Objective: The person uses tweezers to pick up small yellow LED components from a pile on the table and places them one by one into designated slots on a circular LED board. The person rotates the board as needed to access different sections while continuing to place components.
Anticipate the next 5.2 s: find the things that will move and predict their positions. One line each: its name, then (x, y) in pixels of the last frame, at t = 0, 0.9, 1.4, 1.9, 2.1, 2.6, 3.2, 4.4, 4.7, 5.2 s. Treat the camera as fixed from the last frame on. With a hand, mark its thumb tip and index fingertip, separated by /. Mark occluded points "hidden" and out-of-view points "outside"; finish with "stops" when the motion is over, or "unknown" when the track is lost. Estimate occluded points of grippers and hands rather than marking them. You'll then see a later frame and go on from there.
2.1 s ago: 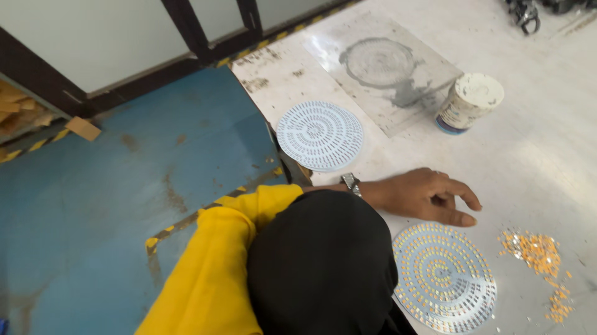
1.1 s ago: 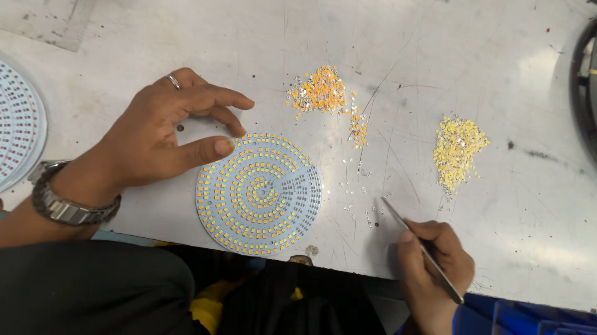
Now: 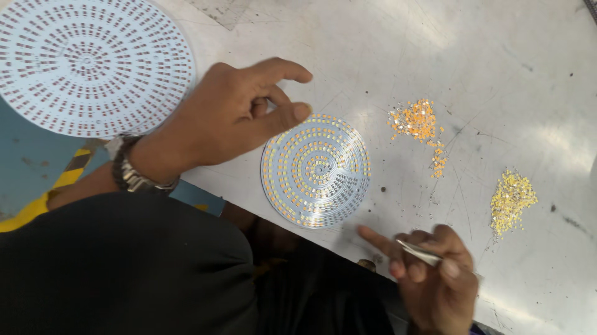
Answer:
metal tweezers: (427, 256) (411, 263) (546, 162) (481, 108) (514, 67) (454, 103) (480, 67) (531, 128) outside (594, 203)
pile of orange LEDs: (415, 121) (415, 121) (415, 121) (409, 123) (409, 122) (418, 140) (415, 153) stops
left hand: (307, 116)/(306, 81) (158, 89)/(210, 16) (225, 113)/(239, 79) (220, 110)/(240, 82) (216, 109)/(232, 86) (236, 111)/(257, 83) (236, 110)/(266, 90) (307, 89)/(305, 64) (275, 109)/(288, 81) (292, 102)/(296, 74)
right hand: (459, 277)/(439, 273) (435, 256)/(406, 244) (541, 156)/(514, 135) (494, 92)/(486, 75) (532, 51)/(493, 45) (471, 76)/(428, 97) (502, 61)/(462, 53) (541, 147)/(513, 134) outside/(589, 210) outside/(589, 205)

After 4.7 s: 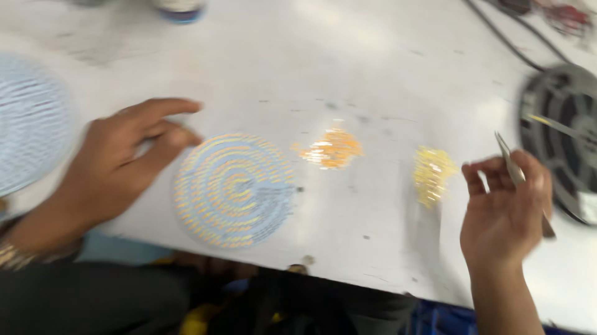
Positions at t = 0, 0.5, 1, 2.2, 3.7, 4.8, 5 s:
metal tweezers: (522, 184) (516, 161) (439, 220) (405, 170) (406, 240) (467, 267) (403, 303)
left hand: (190, 137)/(201, 108) (206, 126)/(207, 99) (241, 156)/(247, 130) (242, 159)/(252, 144) (222, 150)/(234, 139) (235, 152)/(246, 141) (237, 152)/(249, 144)
right hand: (529, 183)/(507, 169) (525, 177)/(513, 165) (449, 217)/(434, 199) (400, 170)/(373, 170) (400, 237)/(375, 231) (475, 269)/(447, 234) (385, 293)/(388, 272)

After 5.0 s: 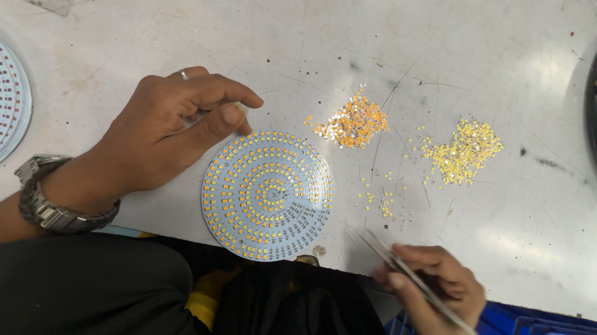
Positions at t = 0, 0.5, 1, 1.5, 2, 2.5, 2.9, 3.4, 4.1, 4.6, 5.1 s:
metal tweezers: (418, 282) (404, 267) (399, 252) (335, 257) (397, 250) (396, 242) (395, 244) (345, 256) (359, 258) (397, 232) (389, 244)
left hand: (240, 120)/(255, 108) (241, 124)/(255, 111) (253, 125)/(262, 104) (264, 124)/(274, 102) (254, 126)/(264, 104) (241, 130)/(255, 110) (241, 129)/(255, 109) (254, 118)/(263, 106) (253, 122)/(263, 108) (245, 130)/(258, 112) (250, 123)/(260, 108)
right hand: (399, 271)/(405, 249) (383, 244)/(387, 240) (378, 235)/(385, 230) (321, 244)/(332, 240) (373, 228)/(381, 225) (378, 221)/(388, 216) (377, 222)/(386, 216) (328, 243)/(338, 237) (340, 239)/(349, 231) (378, 214)/(384, 207) (366, 225)/(371, 218)

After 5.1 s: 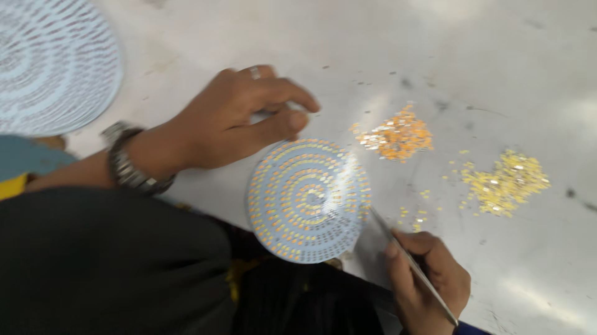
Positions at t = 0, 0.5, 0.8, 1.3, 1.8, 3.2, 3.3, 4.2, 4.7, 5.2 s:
metal tweezers: (414, 265) (380, 266) (454, 258) (444, 256) (398, 259) (447, 250) (447, 250) (367, 287) (357, 287) (439, 286)
left hand: (303, 125)/(310, 112) (308, 124)/(314, 111) (294, 131)/(307, 114) (291, 130)/(305, 114) (311, 122)/(316, 111) (288, 129)/(303, 113) (292, 129)/(305, 113) (315, 112)/(318, 110) stops
right hand: (392, 242)/(398, 236) (358, 252)/(366, 241) (435, 234)/(443, 233) (427, 233)/(435, 229) (376, 249)/(382, 237) (434, 229)/(440, 226) (434, 229)/(440, 226) (355, 270)/(368, 268) (344, 266)/(355, 267) (450, 302)/(439, 294)

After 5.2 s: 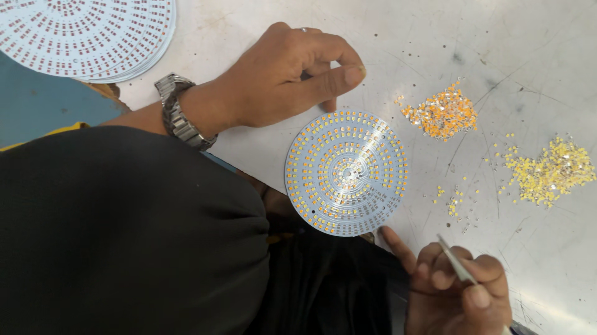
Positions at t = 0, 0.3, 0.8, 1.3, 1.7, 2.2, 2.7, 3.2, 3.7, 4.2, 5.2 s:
metal tweezers: (466, 274) (478, 227) (477, 275) (471, 250) (473, 255) (475, 252) (429, 257) (426, 248) (468, 266) (449, 257) (371, 270)
round LED board with yellow and orange LEDs: (347, 173) (347, 144) (352, 154) stops
left hand: (359, 79)/(353, 82) (351, 44)/(341, 54) (325, 58)/(325, 50) (315, 74)/(319, 65) (315, 72)/(319, 65) (336, 80)/(337, 63) (350, 78)/(343, 69) (348, 76)/(344, 68) (328, 84)/(331, 68) (320, 84)/(326, 67) (342, 71)/(339, 59)
right hand: (477, 291)/(466, 282) (490, 249)/(474, 247) (463, 249)/(468, 247) (456, 226)/(462, 223) (460, 229)/(466, 227) (456, 227)/(461, 226) (403, 228)/(411, 226) (398, 224)/(408, 219) (452, 240)/(458, 237) (431, 231)/(441, 229) (359, 244)/(372, 249)

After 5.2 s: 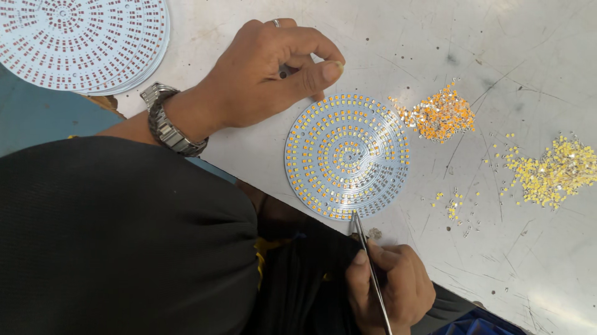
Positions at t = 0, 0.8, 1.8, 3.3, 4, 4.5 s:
metal tweezers: (373, 274) (435, 270) (451, 275) (390, 272) (437, 256) (441, 260)
left hand: (337, 76)/(335, 65) (316, 79)/(323, 68) (312, 81)/(320, 70) (323, 77)/(325, 69) (308, 80)/(316, 71) (309, 81)/(317, 70)
right hand: (361, 248)/(374, 253) (422, 245)/(431, 246) (434, 245)/(443, 245) (373, 248)/(386, 245) (422, 231)/(433, 231) (426, 236)/(435, 234)

